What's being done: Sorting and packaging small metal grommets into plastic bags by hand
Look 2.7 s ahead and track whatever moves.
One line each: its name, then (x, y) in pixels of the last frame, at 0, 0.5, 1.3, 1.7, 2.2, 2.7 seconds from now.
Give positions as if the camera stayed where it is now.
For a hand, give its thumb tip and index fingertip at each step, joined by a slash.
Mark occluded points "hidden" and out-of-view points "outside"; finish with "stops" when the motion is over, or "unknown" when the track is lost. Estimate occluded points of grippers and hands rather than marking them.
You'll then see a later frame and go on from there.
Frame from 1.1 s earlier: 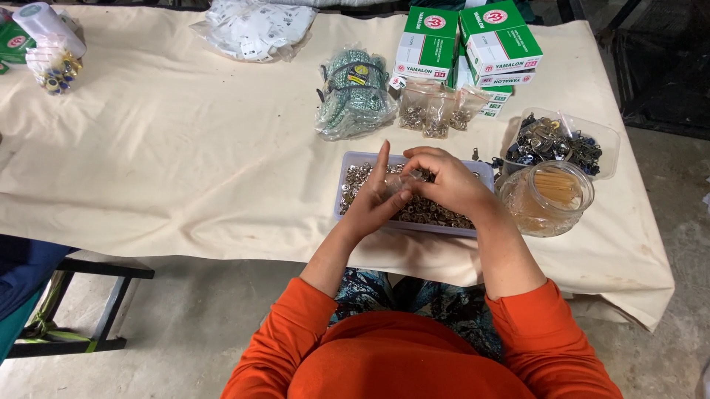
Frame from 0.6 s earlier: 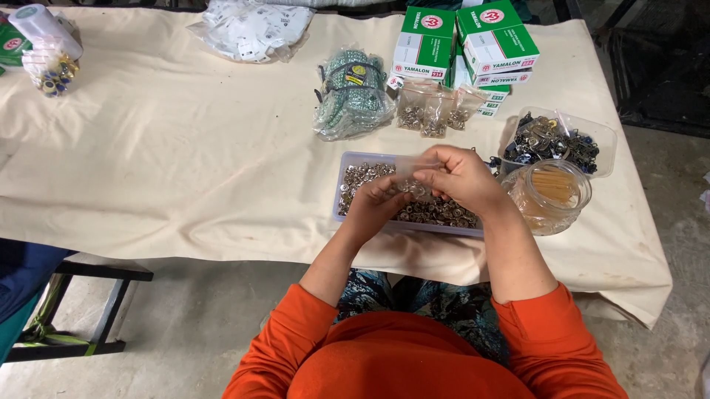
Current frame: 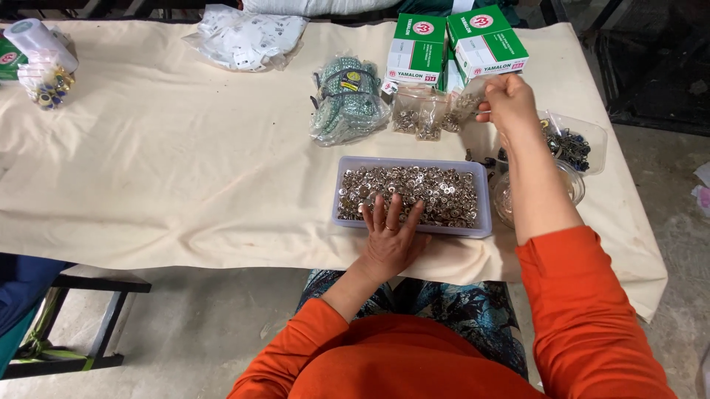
right hand: (491, 87)/(487, 86) (474, 112)/(478, 106) (448, 139)/(445, 139) (439, 145)/(427, 143) (437, 143)/(430, 143) (519, 136)/(511, 123)

